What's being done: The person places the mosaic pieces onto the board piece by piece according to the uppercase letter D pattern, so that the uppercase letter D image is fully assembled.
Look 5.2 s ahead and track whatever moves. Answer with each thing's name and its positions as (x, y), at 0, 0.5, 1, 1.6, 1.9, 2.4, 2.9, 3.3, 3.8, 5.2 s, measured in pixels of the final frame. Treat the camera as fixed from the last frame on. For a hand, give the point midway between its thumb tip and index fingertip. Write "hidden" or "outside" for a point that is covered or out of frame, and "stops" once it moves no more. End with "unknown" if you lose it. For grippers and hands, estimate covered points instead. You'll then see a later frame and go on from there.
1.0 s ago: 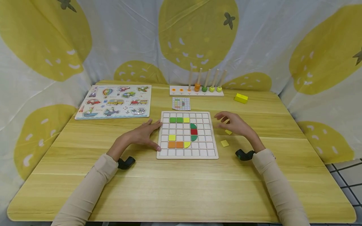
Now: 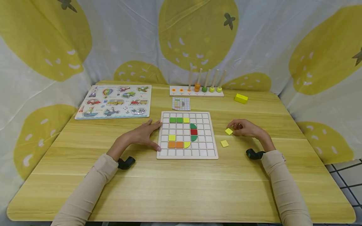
yellow square tile: (228, 131) (225, 126) (218, 123) (208, 121) (202, 121) (190, 123) (180, 126) (175, 130) stops
right hand: (227, 131) (225, 128) (217, 125) (207, 123) (200, 123) (189, 125) (179, 127) (173, 131) (171, 132) (203, 130)

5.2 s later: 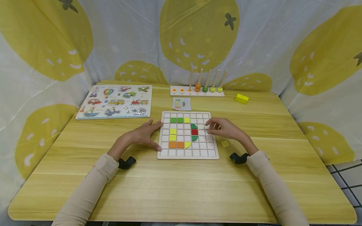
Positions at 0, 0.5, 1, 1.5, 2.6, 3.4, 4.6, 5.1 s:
yellow square tile: (225, 144) (225, 144) (225, 144) (225, 143) (216, 130) (199, 124) (178, 123) (175, 124)
right hand: (203, 130) (218, 137) (223, 142) (224, 143) (216, 132) (198, 126) (176, 124) (173, 125)

